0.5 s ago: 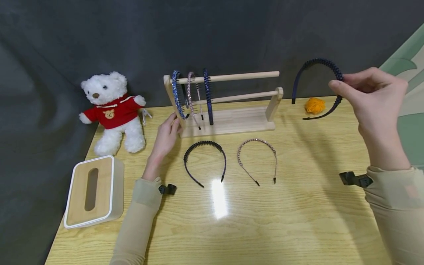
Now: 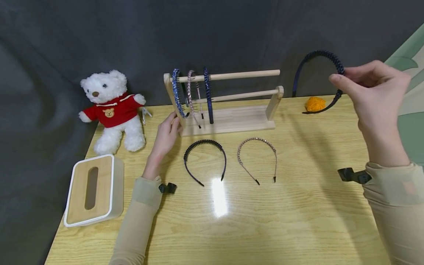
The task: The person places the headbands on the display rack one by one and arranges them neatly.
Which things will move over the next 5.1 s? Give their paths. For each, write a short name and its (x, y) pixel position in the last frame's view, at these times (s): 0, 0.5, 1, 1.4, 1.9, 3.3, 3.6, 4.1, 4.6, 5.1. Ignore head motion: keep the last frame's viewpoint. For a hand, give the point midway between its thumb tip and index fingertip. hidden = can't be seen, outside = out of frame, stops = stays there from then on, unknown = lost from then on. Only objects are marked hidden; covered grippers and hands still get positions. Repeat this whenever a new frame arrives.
dark navy beaded headband: (322, 53) (321, 48) (317, 43) (312, 40) (305, 39) (275, 46) (267, 47) (256, 50) (246, 54) (234, 59)
right hand: (343, 76) (340, 72) (334, 67) (331, 66) (320, 65) (288, 69) (280, 70) (267, 73) (254, 76) (240, 80)

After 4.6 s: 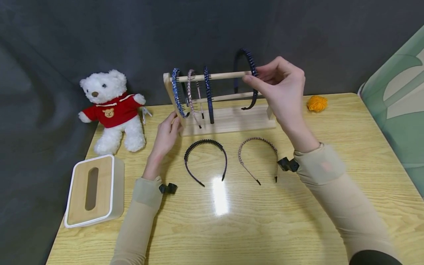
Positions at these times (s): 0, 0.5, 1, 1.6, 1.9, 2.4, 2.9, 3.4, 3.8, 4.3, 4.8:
dark navy beaded headband: (246, 53) (235, 58) (224, 63) (221, 64) (220, 64) (222, 66) (223, 70) stops
right hand: (255, 75) (241, 79) (231, 83) (226, 85) (226, 85) (228, 82) (231, 80) (240, 81) (251, 88) (260, 106) (265, 122)

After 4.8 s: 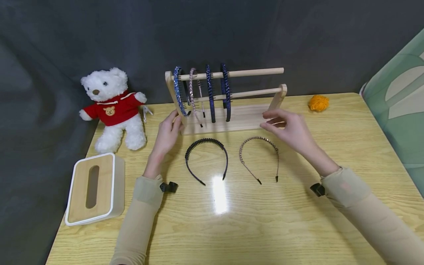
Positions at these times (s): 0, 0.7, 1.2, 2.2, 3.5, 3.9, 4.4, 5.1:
pink beaded headband: (258, 138) (258, 138) (258, 138) (261, 138) (266, 135) (269, 133) (277, 122) (299, 101)
right hand: (267, 121) (266, 135) (263, 138) (268, 139) (275, 135) (278, 134) (290, 125) (316, 106)

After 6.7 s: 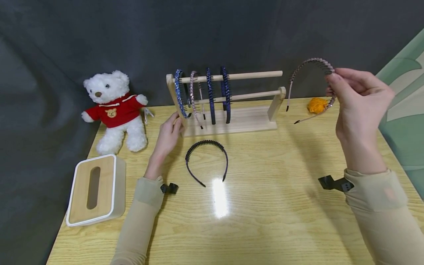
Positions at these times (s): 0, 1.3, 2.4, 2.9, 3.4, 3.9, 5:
pink beaded headband: (317, 60) (307, 47) (280, 45) (270, 45) (258, 46) (247, 53) (237, 67)
right hand: (337, 74) (323, 63) (295, 60) (284, 59) (271, 61) (258, 68) (246, 80)

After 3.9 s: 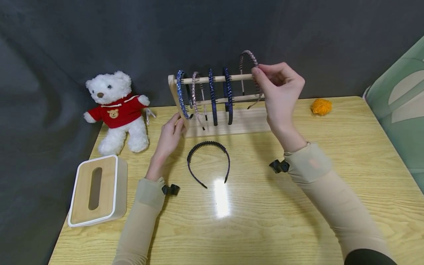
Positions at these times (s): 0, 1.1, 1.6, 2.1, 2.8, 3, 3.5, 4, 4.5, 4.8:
pink beaded headband: (250, 53) (240, 67) stops
right hand: (261, 68) (248, 80) (249, 80) (256, 80) (255, 100) (249, 110) (232, 130) (215, 140) (210, 143) (208, 142)

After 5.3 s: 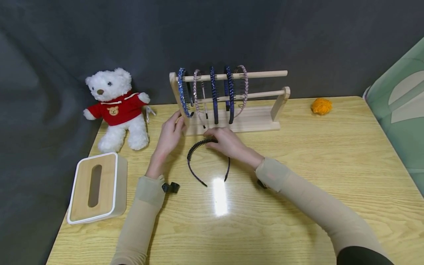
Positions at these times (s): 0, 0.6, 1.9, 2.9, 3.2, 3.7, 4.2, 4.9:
black beaded headband: (208, 141) (208, 140) (209, 140) (218, 139) (219, 141) (231, 139) (246, 133) (271, 119)
right hand: (209, 141) (209, 142) (213, 142) (226, 142) (228, 142) (241, 143) (257, 137) (287, 128)

